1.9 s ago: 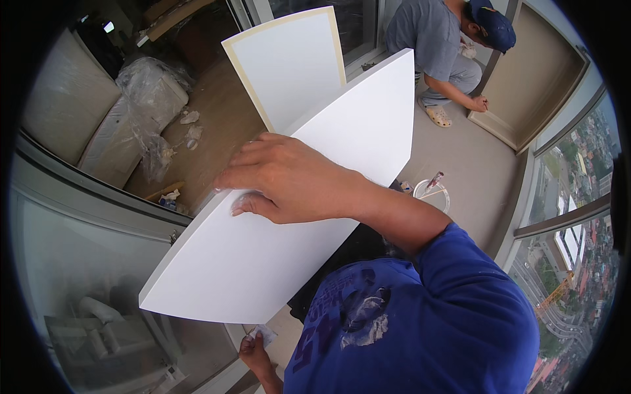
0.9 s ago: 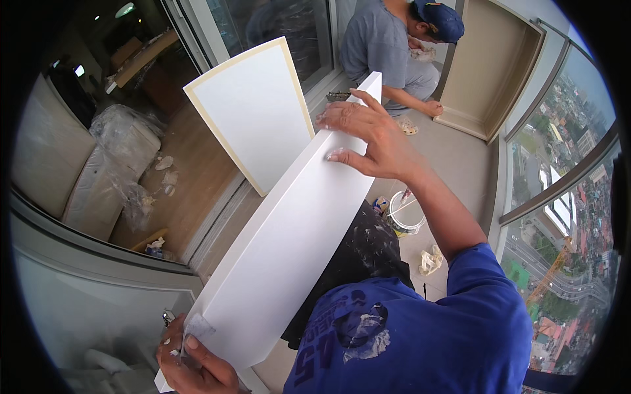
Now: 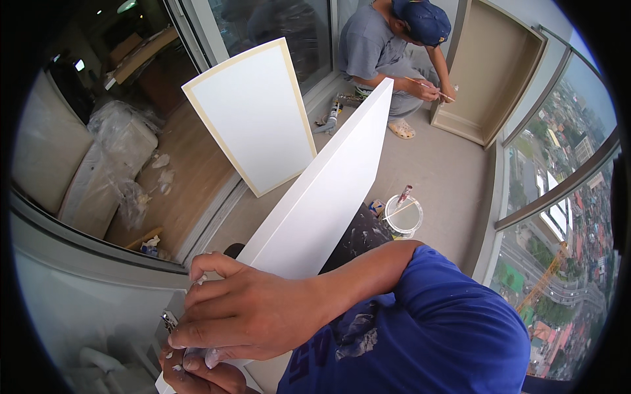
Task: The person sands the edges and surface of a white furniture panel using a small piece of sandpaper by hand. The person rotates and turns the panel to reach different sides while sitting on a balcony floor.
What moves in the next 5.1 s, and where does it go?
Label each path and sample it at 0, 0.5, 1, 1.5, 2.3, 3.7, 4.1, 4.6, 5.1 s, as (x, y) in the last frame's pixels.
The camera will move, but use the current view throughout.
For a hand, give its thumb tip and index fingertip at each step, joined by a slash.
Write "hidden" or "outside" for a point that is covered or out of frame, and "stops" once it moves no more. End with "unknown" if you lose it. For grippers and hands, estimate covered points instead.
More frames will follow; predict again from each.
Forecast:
plain white furniture panel: (296, 234) (279, 241) (268, 246) (270, 240) (282, 232) (282, 236) (283, 232) (281, 230) (288, 219)
small piece of sandpaper: (197, 347) (350, 89) (344, 102) (341, 106) (346, 107) (339, 136) (342, 126) (332, 130) (361, 100)
left hand: (178, 360)/(168, 341) (191, 342)/(164, 333) (202, 338)/(173, 335) (203, 344)/(158, 347) (204, 335)/(164, 334) (188, 336)/(166, 338) (178, 340)/(161, 337) (178, 338)/(163, 333) (186, 331)/(170, 332)
right hand: (223, 371)/(178, 337) (373, 94)/(358, 87) (364, 109)/(348, 102) (361, 110)/(344, 106) (371, 112)/(350, 105) (331, 129)/(337, 124) (337, 116)/(341, 115) (327, 122)/(333, 120) (376, 92)/(376, 92)

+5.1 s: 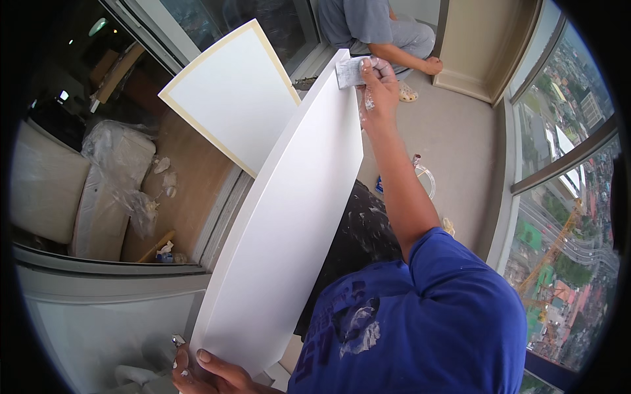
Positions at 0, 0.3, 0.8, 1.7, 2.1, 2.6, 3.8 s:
plain white furniture panel: (281, 222) (280, 219) (264, 233) (289, 213) (279, 223) (273, 226) (292, 229)
small piece of sandpaper: (351, 72) (340, 70) (283, 118) (289, 122) (354, 47) (213, 268) (354, 50)
left hand: (195, 350)/(180, 354) (185, 349)/(175, 347) (183, 347)/(171, 346) (187, 341)/(182, 346) (187, 345)/(171, 343) (182, 349)/(171, 341) (189, 359)/(178, 354)
right hand: (366, 60)/(367, 60) (337, 83)/(336, 69) (278, 180)/(275, 132) (288, 176)/(290, 119) (346, 68)/(353, 42) (238, 314)/(205, 297) (366, 63)/(352, 50)

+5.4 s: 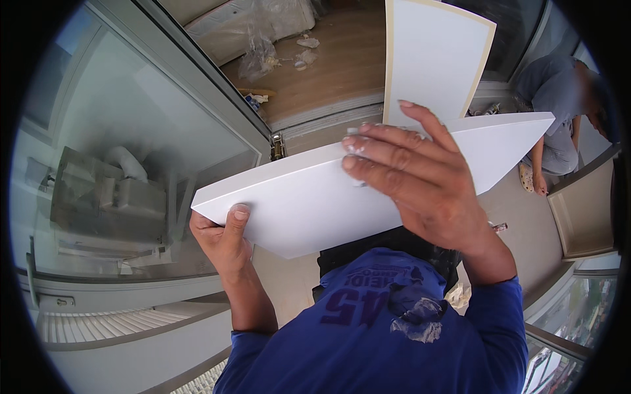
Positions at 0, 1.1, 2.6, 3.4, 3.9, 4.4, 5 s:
plain white furniture panel: (350, 192) (332, 203) (388, 150) (339, 147) (235, 79) (185, 114) (207, 163)
small piece of sandpaper: (357, 143) (299, 173) (471, 259) hidden hidden hidden hidden
left hand: (236, 212)/(222, 190) (246, 221)/(230, 203) (172, 207)/(175, 206) (169, 215)/(174, 204) unknown
right hand: (378, 178)/(350, 161) (327, 201)/(290, 191) (466, 260)/(473, 251) (514, 116)/(504, 110) (416, 79)/(399, 80) (305, 143)/(303, 154) (305, 184)/(311, 172)

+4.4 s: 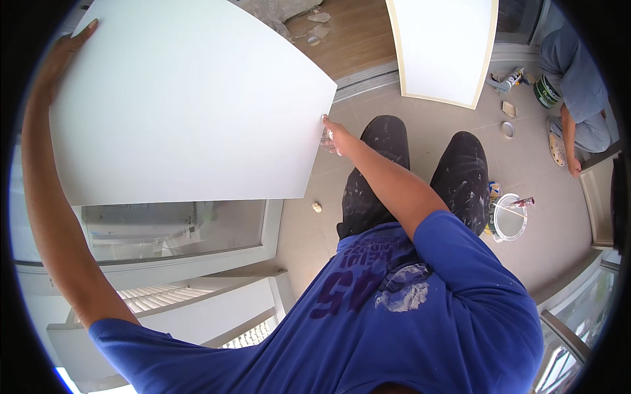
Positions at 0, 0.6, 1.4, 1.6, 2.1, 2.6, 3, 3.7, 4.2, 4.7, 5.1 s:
plain white furniture panel: (192, 103) (221, 143) (239, 144) (243, 137) (246, 132) (251, 125) (254, 120) stops
left hand: (103, 28)/(79, 43) (163, 84)/(140, 90) (194, 94)/(176, 102) (198, 90)/(180, 100) (203, 85)/(187, 93) (210, 79)/(193, 87) (216, 74)/(199, 84) (208, 85)/(190, 85) (238, 91)/(225, 80) (396, 159)/(393, 138) (391, 164)/(386, 144)
right hand: (320, 115)/(323, 125) (325, 155)/(332, 143) (329, 154)/(336, 144) (331, 153)/(337, 141) (330, 156)/(336, 143) (331, 157)/(337, 145) (333, 155)/(339, 144) (339, 152)/(345, 142) (371, 96)/(361, 94) unknown

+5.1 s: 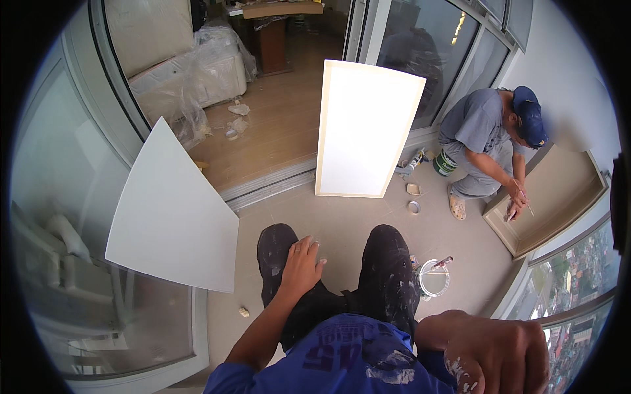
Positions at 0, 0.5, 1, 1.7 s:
left hand: (323, 262)/(316, 244) (325, 263)/(317, 245) (333, 295)/(333, 287) (329, 321)/(332, 320)
right hand: outside (514, 387)/outside (369, 199)/(373, 190) (406, 213)/(405, 197)

